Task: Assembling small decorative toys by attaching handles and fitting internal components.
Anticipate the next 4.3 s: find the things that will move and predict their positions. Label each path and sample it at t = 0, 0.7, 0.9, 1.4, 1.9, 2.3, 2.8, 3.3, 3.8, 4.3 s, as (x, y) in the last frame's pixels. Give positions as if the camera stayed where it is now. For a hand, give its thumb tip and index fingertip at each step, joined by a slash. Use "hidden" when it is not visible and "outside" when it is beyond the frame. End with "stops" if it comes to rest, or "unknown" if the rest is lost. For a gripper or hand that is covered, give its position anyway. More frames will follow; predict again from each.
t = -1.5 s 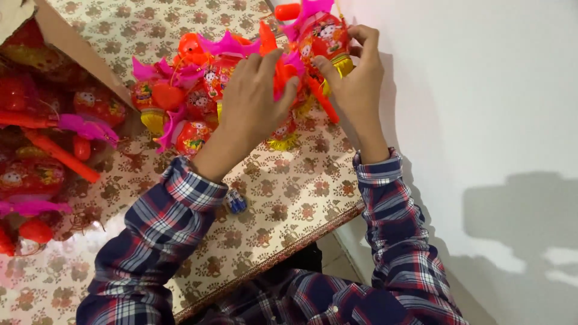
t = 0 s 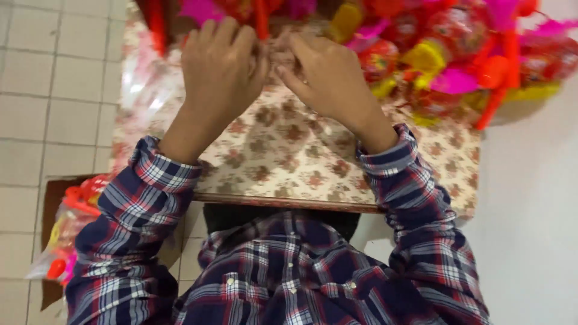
red toy lantern with pink fan top: (226, 7) (217, 27) (221, 21) (312, 30) (299, 65) (295, 80) stops
orange tube handle: hidden hidden (130, 37) (258, 116) (264, 147) (291, 150) (303, 147) (302, 151) (296, 145) (299, 141)
orange handle cap: hidden hidden hidden (283, 101) (281, 155) (307, 152) (317, 149) (312, 155) (315, 148) (317, 146)
left hand: (261, 48)/(248, 52) (186, 59)/(179, 45) (155, 53)/(154, 35) (263, 123)/(256, 102) (264, 151)/(262, 145) (284, 156)/(294, 141) (303, 160)/(297, 144) (298, 163)/(290, 154) (301, 158)/(297, 139) (301, 149)/(300, 137)
right hand: (281, 67)/(287, 49) (244, 52)/(239, 48) (248, 36)/(242, 32) (332, 25)/(330, 28) (318, 82)/(314, 79) (323, 101)/(321, 92) (312, 156)/(322, 143) (306, 163)/(315, 150) (308, 154)/(316, 140) (308, 148)/(320, 138)

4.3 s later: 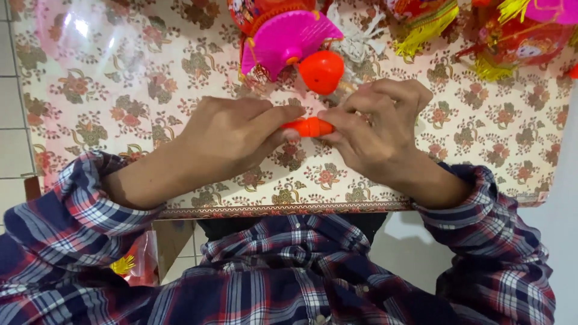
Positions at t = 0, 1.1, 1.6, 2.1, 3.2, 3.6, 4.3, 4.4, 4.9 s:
orange tube handle: (294, 127) (291, 136) (296, 131) (290, 145) (297, 133) (299, 132) (287, 122) (284, 130) (289, 138)
orange handle cap: (322, 127) (318, 137) (321, 134) (322, 146) (322, 138) (322, 136) (319, 131) (315, 136) (318, 137)
left hand: (297, 135)/(294, 114) (300, 145)/(295, 125) (295, 141)/(296, 125) (301, 163)/(298, 133) (303, 148)/(301, 122) (300, 139)/(297, 126) (300, 138)/(295, 114) (301, 151)/(299, 118) (303, 168)/(297, 133)
right hand: (308, 130)/(326, 114) (308, 146)/(316, 123) (310, 142)/(317, 124) (313, 152)/(322, 136) (312, 138)/(325, 131) (310, 139)/(320, 129) (313, 139)/(317, 122) (308, 143)/(311, 126) (400, 100)/(405, 72)

